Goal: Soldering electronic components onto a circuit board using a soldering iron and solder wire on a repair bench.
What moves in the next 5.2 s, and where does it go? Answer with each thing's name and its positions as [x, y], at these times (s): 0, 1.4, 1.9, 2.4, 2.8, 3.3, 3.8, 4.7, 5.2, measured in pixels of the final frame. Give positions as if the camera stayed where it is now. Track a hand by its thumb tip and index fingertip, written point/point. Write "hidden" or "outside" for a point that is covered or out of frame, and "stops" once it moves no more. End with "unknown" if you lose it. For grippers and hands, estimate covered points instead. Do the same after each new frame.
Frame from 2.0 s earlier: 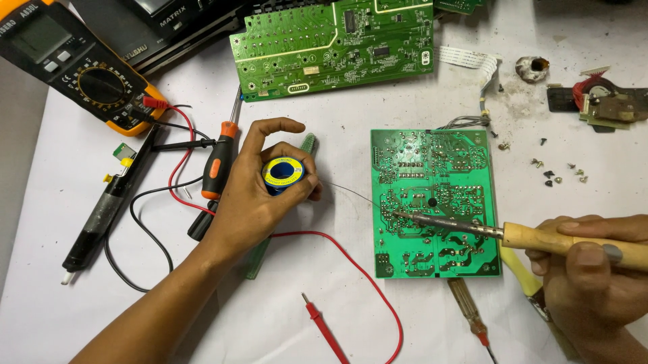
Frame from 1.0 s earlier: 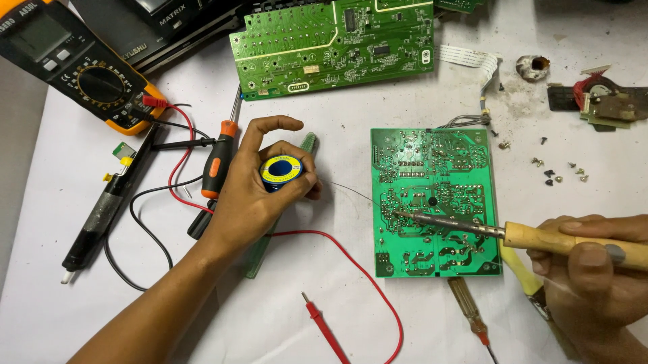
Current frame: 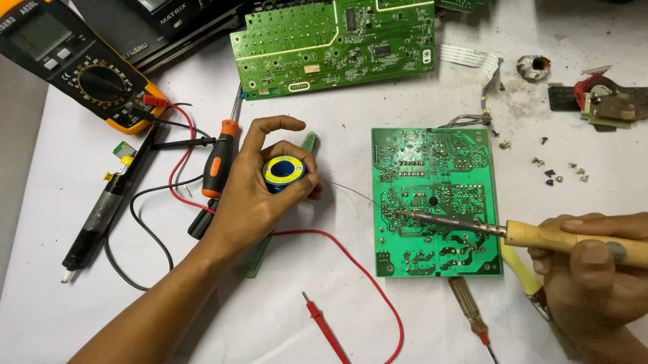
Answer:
blue solder wire spool with yellow label: [283, 172] [272, 163] [264, 159] stops
soldering iron with wooden handle: [526, 236] [569, 198] [583, 180] [583, 185] [577, 195] [562, 199] [534, 203] [517, 207] [511, 208]
left hand: [316, 177]/[302, 131] [306, 162]/[290, 123] [297, 153]/[276, 118] [303, 152]/[281, 117] [304, 154]/[282, 117] [305, 154]/[283, 118] [305, 152]/[282, 118] [302, 156]/[281, 118] [299, 154]/[278, 119]
right hand: [590, 237]/[576, 233] [640, 191]/[607, 189] outside/[613, 176] [632, 186]/[616, 182] [626, 197]/[612, 194] [619, 205]/[607, 195] [606, 208]/[584, 203] [587, 217]/[578, 209] [579, 209]/[573, 205]

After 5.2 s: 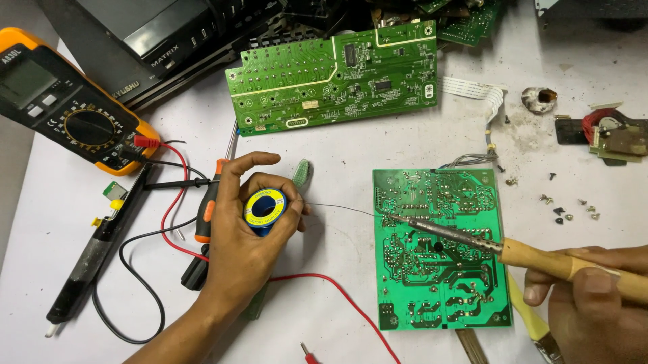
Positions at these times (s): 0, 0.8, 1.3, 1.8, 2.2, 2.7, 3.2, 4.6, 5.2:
right hand: [596, 264]/[588, 256] [581, 260]/[526, 296] [582, 257]/[527, 297] [579, 259]/[539, 302] [586, 261]/[532, 303] [591, 260]/[580, 253] [590, 267]/[580, 259] [593, 261]/[580, 257] [592, 262]/[583, 256]

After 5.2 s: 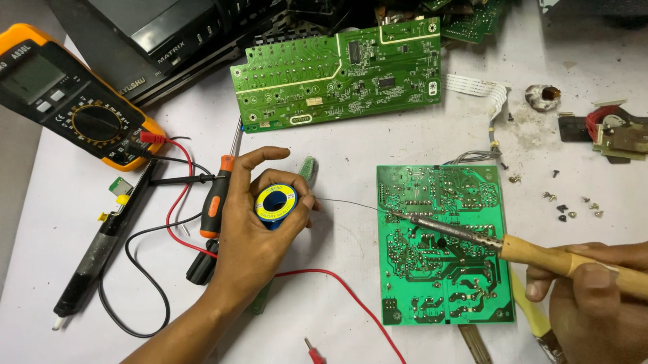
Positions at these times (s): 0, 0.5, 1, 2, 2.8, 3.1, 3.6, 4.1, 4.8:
right hand: [596, 258]/[586, 253] [591, 254]/[558, 300] [594, 262]/[583, 253] [603, 267]/[595, 256] [596, 263]/[586, 254] [599, 261]/[582, 252] [600, 253]/[587, 258] [599, 258]/[582, 253] [590, 284]/[585, 269]

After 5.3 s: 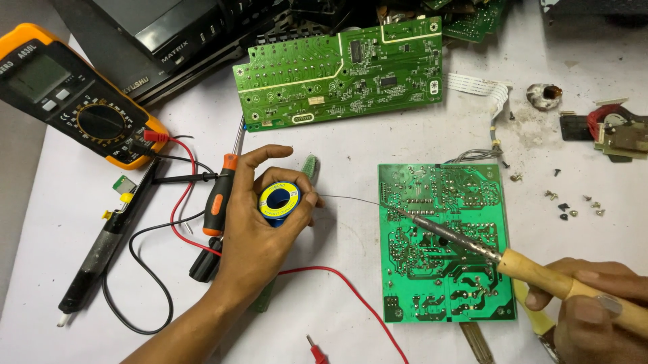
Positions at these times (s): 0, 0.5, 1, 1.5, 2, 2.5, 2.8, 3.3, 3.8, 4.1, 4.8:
right hand: [586, 287]/[592, 275] [594, 300]/[590, 276] [592, 285]/[587, 275] [579, 294]/[585, 273] [579, 287]/[567, 286] [585, 296]/[588, 276] [590, 299]/[588, 275] [573, 304]/[585, 272] [575, 294]/[537, 316] [556, 301]/[528, 302] [585, 290]/[540, 298]

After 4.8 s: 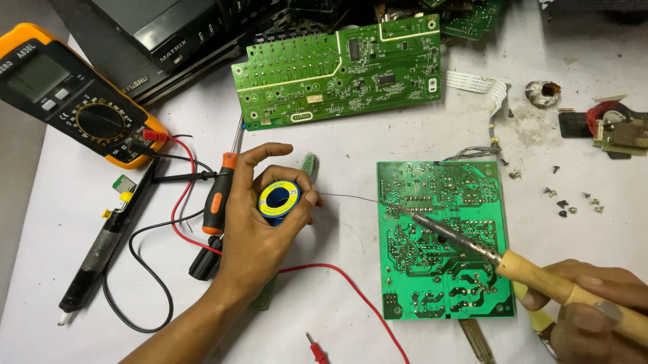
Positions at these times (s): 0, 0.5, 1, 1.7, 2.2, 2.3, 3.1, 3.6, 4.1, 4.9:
soldering iron with wooden handle: [517, 269] [514, 265] [512, 265] [510, 267] [512, 266] [514, 266] [509, 260] stops
right hand: [584, 287]/[540, 296] [577, 289]/[576, 281] [576, 274]/[530, 285] [573, 275]/[526, 298] [578, 274]/[529, 292] [585, 289]/[559, 297] [575, 291]/[585, 266] [576, 283]/[583, 270] [573, 282]/[577, 273] [578, 276]/[544, 304]

